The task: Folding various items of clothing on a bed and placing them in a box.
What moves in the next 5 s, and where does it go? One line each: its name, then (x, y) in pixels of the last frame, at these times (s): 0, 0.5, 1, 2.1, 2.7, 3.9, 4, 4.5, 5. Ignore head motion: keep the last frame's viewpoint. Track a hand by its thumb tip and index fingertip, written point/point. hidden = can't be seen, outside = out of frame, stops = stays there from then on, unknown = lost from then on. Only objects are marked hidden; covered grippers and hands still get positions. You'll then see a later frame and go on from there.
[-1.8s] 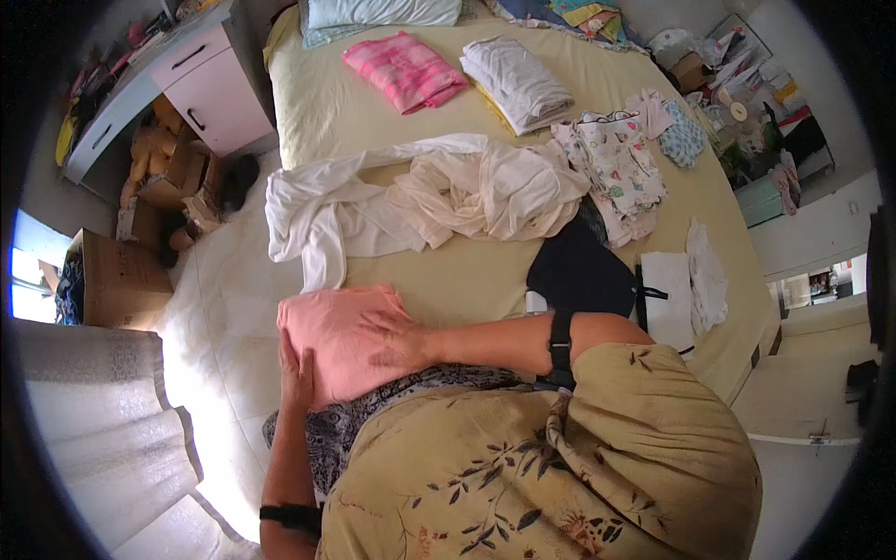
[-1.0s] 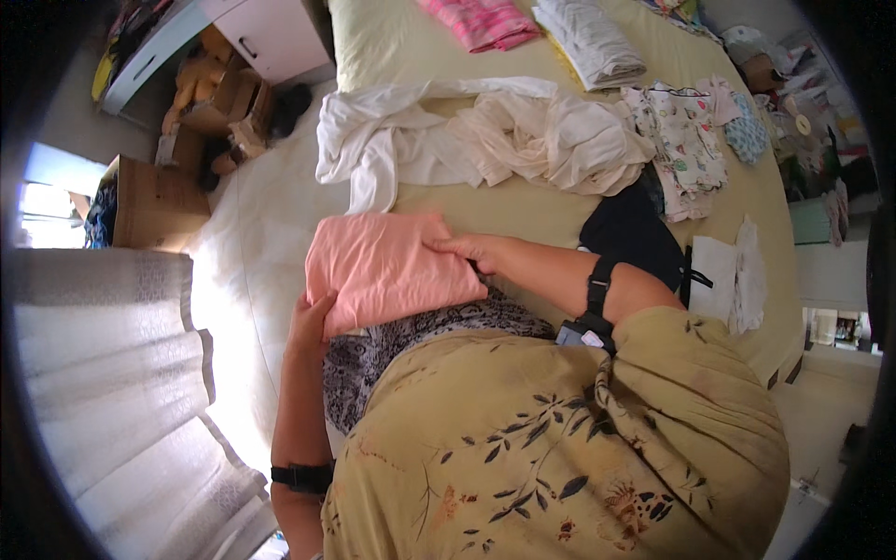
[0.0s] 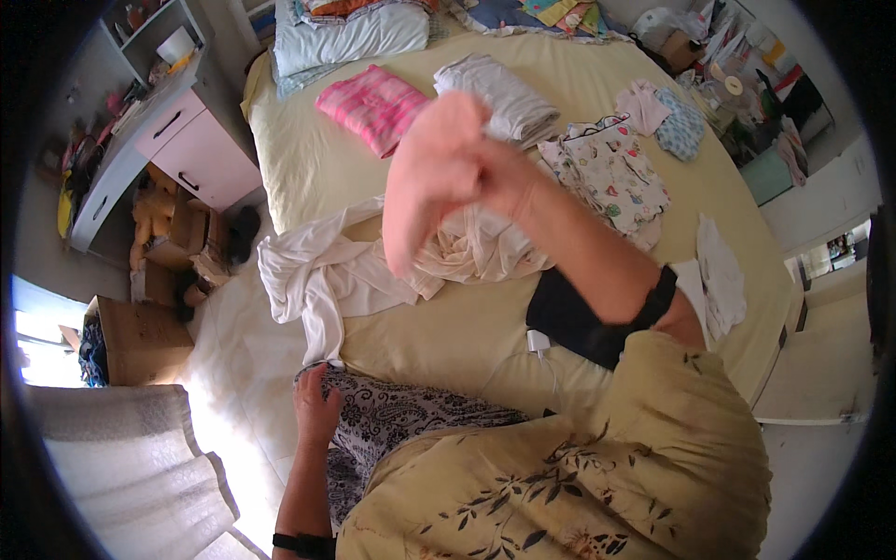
folded salmon pink garment: (428, 171) (486, 107) stops
cream long-sleeved shirt: (476, 249) (476, 249) (453, 240) (358, 353) (324, 375) (354, 376) (354, 379) (336, 405) (299, 419)
left hand: (336, 386)/(325, 363) (353, 396)/(343, 376) (352, 390)/(344, 372) (299, 410)/(297, 397) (320, 368)/(286, 329) (292, 413)/(290, 394) (276, 433)/(276, 418) (222, 438)/(228, 420) (177, 456)/(178, 435)
right hand: (459, 144)/(438, 133) (528, 127)/(542, 120) (497, 230)/(499, 200) (420, 312)/(398, 279) (350, 263)/(309, 261) (291, 322)/(264, 303) (369, 281)/(350, 259) (421, 240)/(421, 241) (411, 287)/(413, 278)

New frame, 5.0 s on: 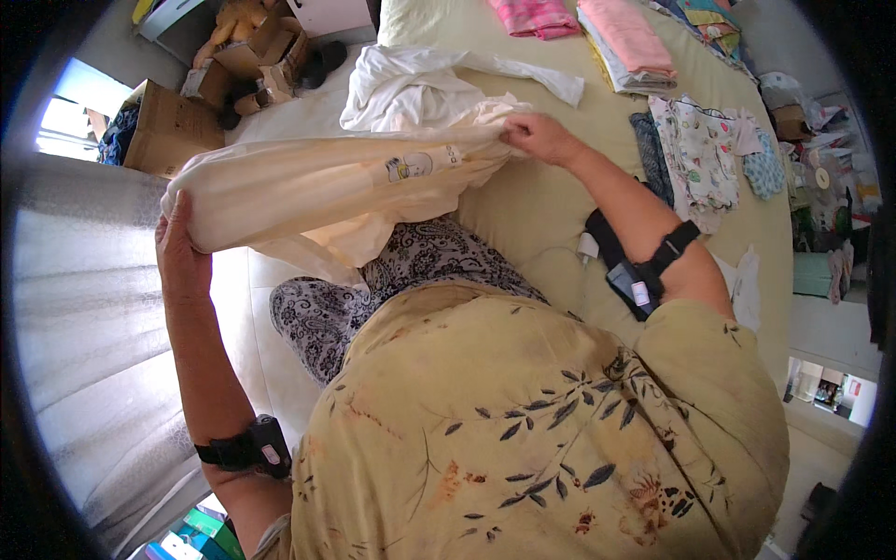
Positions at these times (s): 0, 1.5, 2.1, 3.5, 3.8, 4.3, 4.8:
cream long-sleeved shirt: (350, 185) (398, 168) (425, 166) (447, 162) (438, 163) (421, 164) (377, 177)
left hand: (178, 190)/(192, 174) (205, 282)/(201, 274) (361, 137)/(362, 128) (420, 97)/(447, 113) (396, 98)/(414, 107) (367, 107)/(395, 119) (245, 126)/(269, 122)
right hand: (505, 136)/(508, 131) (484, 56)/(476, 48) (473, 127)/(470, 109) (487, 94)/(482, 80) (459, 86)/(457, 77) (438, 70)/(432, 62) (445, 158)/(443, 148)

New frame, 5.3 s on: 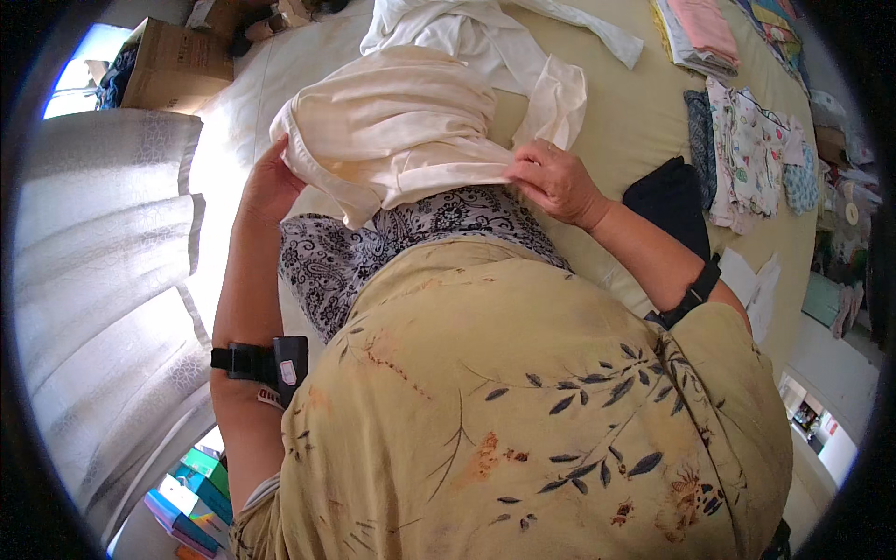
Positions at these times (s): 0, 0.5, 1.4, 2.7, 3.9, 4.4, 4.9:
cream long-sleeved shirt: (406, 129) (400, 141) (401, 131) (380, 141) (368, 156) (373, 164) (380, 165)
left hand: (282, 133)/(303, 127) (272, 139)/(285, 133) (297, 116)/(317, 117) (266, 158)/(292, 146) (250, 155)/(279, 137) stops
right hand: (521, 183)/(514, 169) (534, 218)/(529, 210) (452, 159)/(444, 172) (398, 215)/(402, 209) (421, 226)/(424, 211) (433, 228)/(439, 226) (441, 254)/(438, 247)

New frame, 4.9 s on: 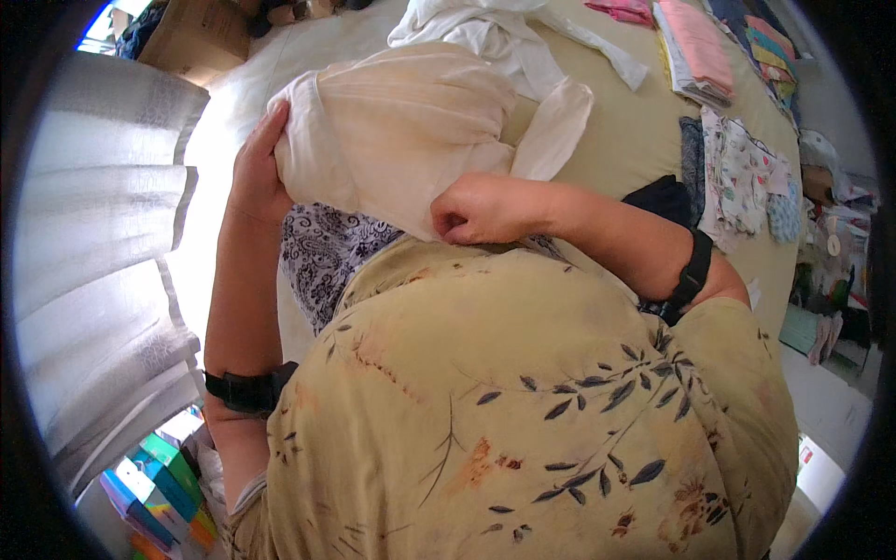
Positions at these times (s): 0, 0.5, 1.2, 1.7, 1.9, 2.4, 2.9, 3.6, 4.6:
cream long-sleeved shirt: (406, 133) (405, 133) (421, 152) (403, 151) (395, 140) (410, 129) (399, 122) (412, 165) (379, 138)
left hand: (279, 104)/(308, 94) (275, 112)/(302, 101) (342, 189)/(356, 190) (308, 167)/(339, 161) (305, 158)/(340, 155) (313, 169)/(343, 168) (291, 141)/(308, 121) (299, 202)/(315, 179) (253, 222)/(257, 176)
right hand: (451, 229)/(448, 223) (467, 222)/(469, 215) (471, 238)/(476, 223) (442, 229)/(440, 202) (403, 222)/(401, 189) (410, 218)/(421, 200) (449, 218)/(455, 201) (480, 73)/(475, 66) outside

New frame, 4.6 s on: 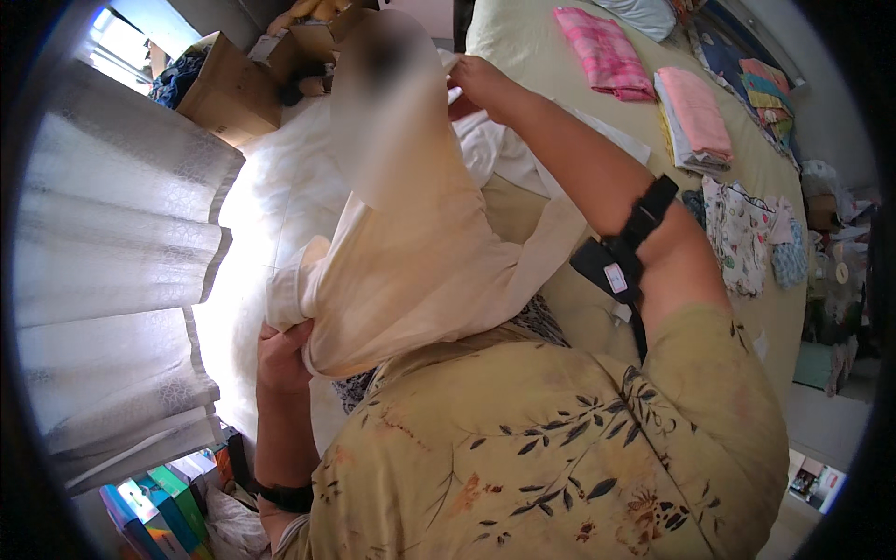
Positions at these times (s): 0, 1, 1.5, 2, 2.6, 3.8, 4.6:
cream long-sleeved shirt: (413, 252) (451, 281) (438, 291) (406, 270) (384, 272) (263, 161) (214, 220)
left hand: (305, 318)/(307, 277) (359, 347)/(371, 337) (329, 313)/(338, 295) (271, 277)/(280, 260) (267, 285)/(277, 268) unknown
right hand: (441, 58)/(430, 66) (497, 218)/(489, 207) (478, 231)/(476, 221) (439, 241)/(434, 231) (425, 310)/(423, 295) (214, 67)/(231, 42) (209, 172)/(223, 175)

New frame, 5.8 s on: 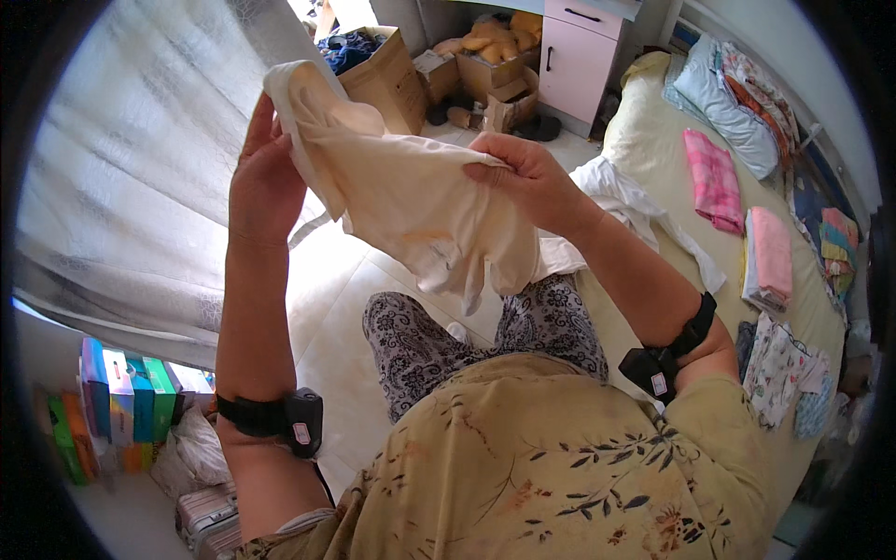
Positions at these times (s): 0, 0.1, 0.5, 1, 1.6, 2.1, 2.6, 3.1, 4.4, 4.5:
cream long-sleeved shirt: (420, 196) (426, 198) (436, 219) (425, 207) (443, 203) (453, 208) (463, 211) (461, 203) (444, 203) (441, 200)
left hand: (285, 126)/(290, 84) (290, 126)/(302, 87) (278, 114)/(293, 109) (263, 118)/(273, 104) (287, 97)/(276, 83) (308, 49)/(321, 48) (438, 140)/(431, 124) (368, 107)/(380, 60) (352, 128)/(379, 103) (342, 146)/(368, 122)
right hand: (469, 167)/(467, 171) (471, 173)/(464, 171) (482, 192)/(479, 182) (479, 177)/(481, 174) (485, 141)/(492, 155) (487, 143)/(491, 154) (503, 135)/(507, 142) (490, 143)/(489, 152) (491, 151)/(493, 147) (488, 156)/(486, 159)

